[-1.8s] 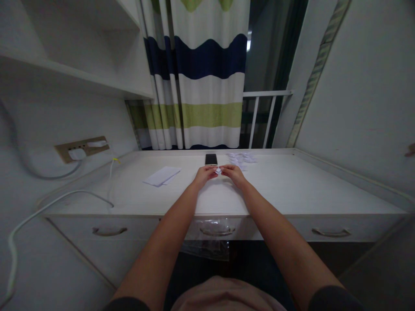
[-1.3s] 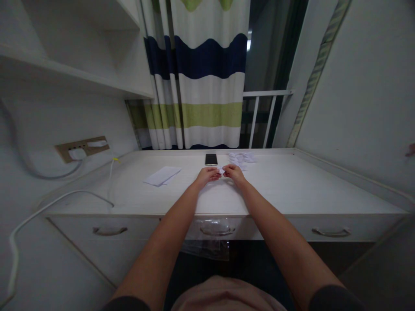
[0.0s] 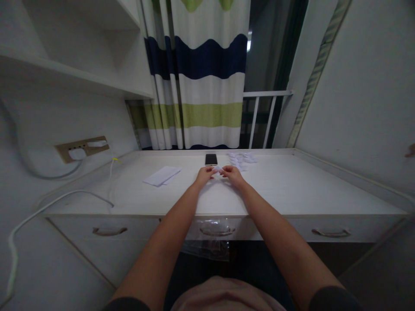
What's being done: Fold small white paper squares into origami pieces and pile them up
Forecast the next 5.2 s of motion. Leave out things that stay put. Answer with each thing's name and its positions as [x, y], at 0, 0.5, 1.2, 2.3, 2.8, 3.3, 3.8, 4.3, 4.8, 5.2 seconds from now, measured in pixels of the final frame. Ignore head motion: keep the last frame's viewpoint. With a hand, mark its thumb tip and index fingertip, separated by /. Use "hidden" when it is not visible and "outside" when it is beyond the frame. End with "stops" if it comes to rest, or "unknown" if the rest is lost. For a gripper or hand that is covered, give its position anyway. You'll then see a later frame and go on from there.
left hand: [219, 170]/[217, 170] [220, 170]/[218, 172] [220, 168]/[216, 170] [211, 163]/[208, 166] [214, 165]/[214, 167] [219, 169]/[215, 166] [216, 168]/[212, 164] [218, 169]/[214, 166] stops
right hand: [217, 171]/[220, 172] [215, 173]/[219, 175] [217, 172]/[220, 173] [221, 168]/[227, 169] [222, 167]/[228, 168] [223, 167]/[229, 169] [221, 168]/[225, 167] [219, 171]/[220, 169] stops

